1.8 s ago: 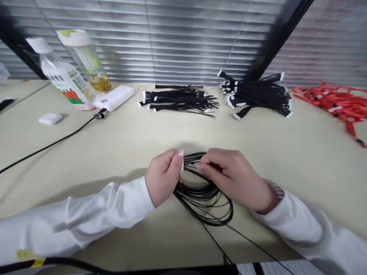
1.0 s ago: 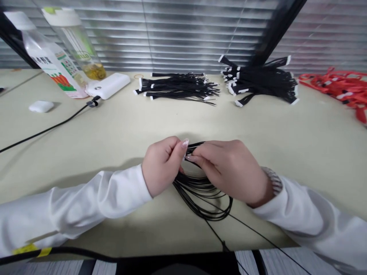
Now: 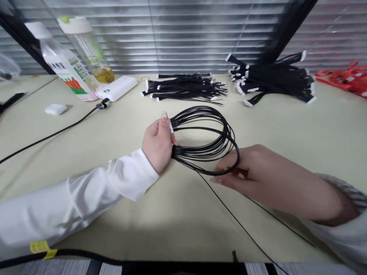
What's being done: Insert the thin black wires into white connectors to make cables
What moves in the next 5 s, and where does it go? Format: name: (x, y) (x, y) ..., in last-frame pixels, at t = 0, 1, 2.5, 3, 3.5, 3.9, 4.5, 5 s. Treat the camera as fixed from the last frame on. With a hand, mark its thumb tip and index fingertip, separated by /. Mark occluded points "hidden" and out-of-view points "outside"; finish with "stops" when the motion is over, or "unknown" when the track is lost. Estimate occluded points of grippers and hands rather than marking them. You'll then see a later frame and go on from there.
black wire cable with white connectors: (205, 147) (198, 134) (211, 183) (210, 182) (210, 185) (198, 149) (190, 132) (208, 169)
left hand: (164, 113)/(172, 139) (157, 105)/(163, 130) (189, 133)/(186, 157) (193, 136)/(186, 158) (194, 138)/(186, 159) (173, 112)/(172, 136) (158, 103)/(163, 126) (184, 124)/(180, 149)
right hand: (216, 176)/(225, 183) (256, 127)/(244, 137) (217, 164)/(226, 176) (215, 161)/(222, 174) (211, 161)/(215, 174) (219, 153)/(226, 147) (228, 145)/(228, 144) (236, 146)/(228, 131)

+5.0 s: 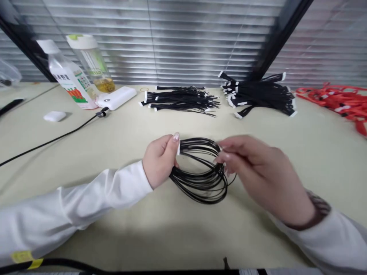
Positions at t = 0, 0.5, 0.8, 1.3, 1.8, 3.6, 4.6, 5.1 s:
black wire cable with white connectors: (200, 176) (206, 192) (206, 192) (203, 199) (206, 170) (264, 92) hidden hidden
black wire cable with white connectors and loose ends: hidden hidden hidden hidden hidden hidden (185, 86) outside
left hand: (179, 134)/(175, 156) (190, 147)/(183, 167) (190, 147)/(183, 167) (191, 149)/(185, 169) (182, 137)/(179, 151) (159, 104)/(157, 106) (172, 85)/(170, 82) outside
right hand: (225, 155)/(217, 141) (207, 166)/(208, 176) (206, 165)/(207, 175) (202, 167)/(203, 177) (226, 137)/(230, 143) (287, 84)/(297, 78) (245, 103)/(252, 94) (225, 126)/(220, 115)

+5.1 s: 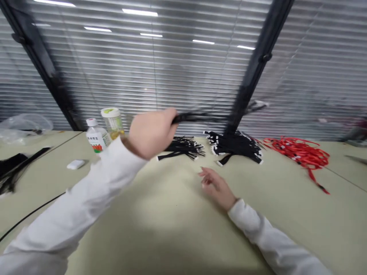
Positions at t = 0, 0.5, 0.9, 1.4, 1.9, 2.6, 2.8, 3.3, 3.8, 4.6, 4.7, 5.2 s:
black wire cable with white connectors and loose ends: (206, 117) (193, 181) (190, 195) (190, 200) (195, 199) (199, 188) (197, 186) (191, 191) (198, 192) (192, 190) (190, 191) (184, 191)
left hand: (177, 122)/(171, 123) (166, 191)/(163, 193) (168, 197)/(162, 202) (165, 198)/(161, 203) (185, 205)/(189, 190) (176, 186)/(179, 192) (174, 183)/(177, 189) (178, 182)/(172, 186) (182, 192)/(178, 196) (177, 183)/(174, 189) (172, 176)/(173, 183) (159, 165)/(160, 175)
right hand: (205, 179)/(202, 167) (230, 171)/(225, 173) (229, 175)/(229, 175) (212, 187)/(208, 184) (216, 188)/(217, 186) (225, 180)/(221, 175) (224, 180)/(221, 174) (224, 190)/(221, 184) (226, 196)/(220, 191) (220, 193)/(217, 190) (220, 192)/(218, 192) (223, 192)/(220, 193)

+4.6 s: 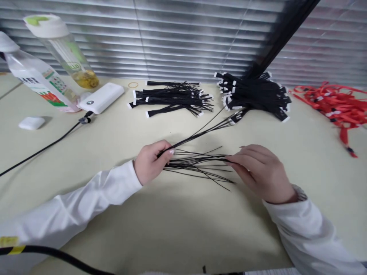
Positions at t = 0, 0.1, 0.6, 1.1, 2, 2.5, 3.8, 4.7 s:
black wire cable with white connectors and loose ends: (193, 160) (190, 161) (182, 161) (178, 162) (194, 159) (199, 161) (186, 159) (184, 162)
left hand: (173, 151)/(169, 158) (166, 142)/(167, 151) (144, 128)/(149, 141) (143, 132)/(141, 142) (182, 182)/(175, 164) (174, 160)/(172, 163) (171, 156)/(167, 150) (172, 148)/(169, 149)
right hand: (231, 164)/(227, 161) (231, 163)/(228, 163) (235, 162)/(230, 163) (236, 161)/(233, 159) (229, 163)/(226, 161) (230, 159)/(231, 159) (231, 159)/(232, 159) (234, 165)/(233, 152)

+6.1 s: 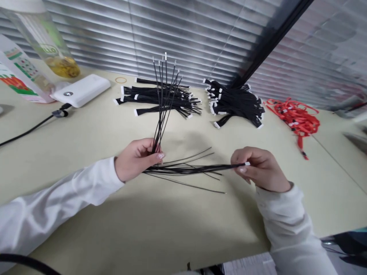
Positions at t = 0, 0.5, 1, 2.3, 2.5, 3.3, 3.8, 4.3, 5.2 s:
black wire cable with white connectors and loose ends: (183, 167) (182, 168) (194, 166) (177, 176) (141, 225) (168, 174) (167, 159) (167, 157) (164, 164)
left hand: (167, 157)/(160, 159) (167, 162)/(159, 161) (172, 169)/(169, 169) (171, 173)/(173, 174) unknown
right hand: (236, 167)/(240, 167) (226, 172)/(219, 170) (235, 176)/(234, 168) (191, 189)/(181, 204) (161, 200)/(146, 208) (244, 178)/(237, 180) (242, 175)/(231, 168) (233, 172)/(232, 171) (231, 179)/(234, 179)

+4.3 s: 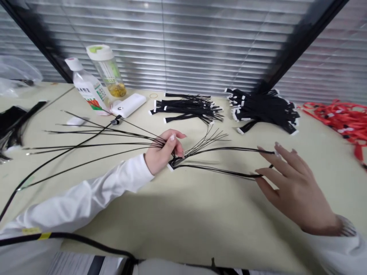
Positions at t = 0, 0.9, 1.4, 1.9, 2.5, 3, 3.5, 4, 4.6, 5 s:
black wire cable with white connectors and loose ends: (192, 157) (190, 161) (188, 171) (192, 183) (192, 170) (223, 173) (224, 172) (222, 176) (217, 182) (210, 180)
left hand: (178, 135)/(184, 139) (165, 140)/(160, 136) (166, 153)/(173, 158) unknown
right hand: (259, 177)/(258, 176) (255, 182)/(259, 182) (235, 184)/(241, 185) (221, 208)/(221, 214) (233, 182)/(230, 155) (306, 160)/(340, 149) unknown

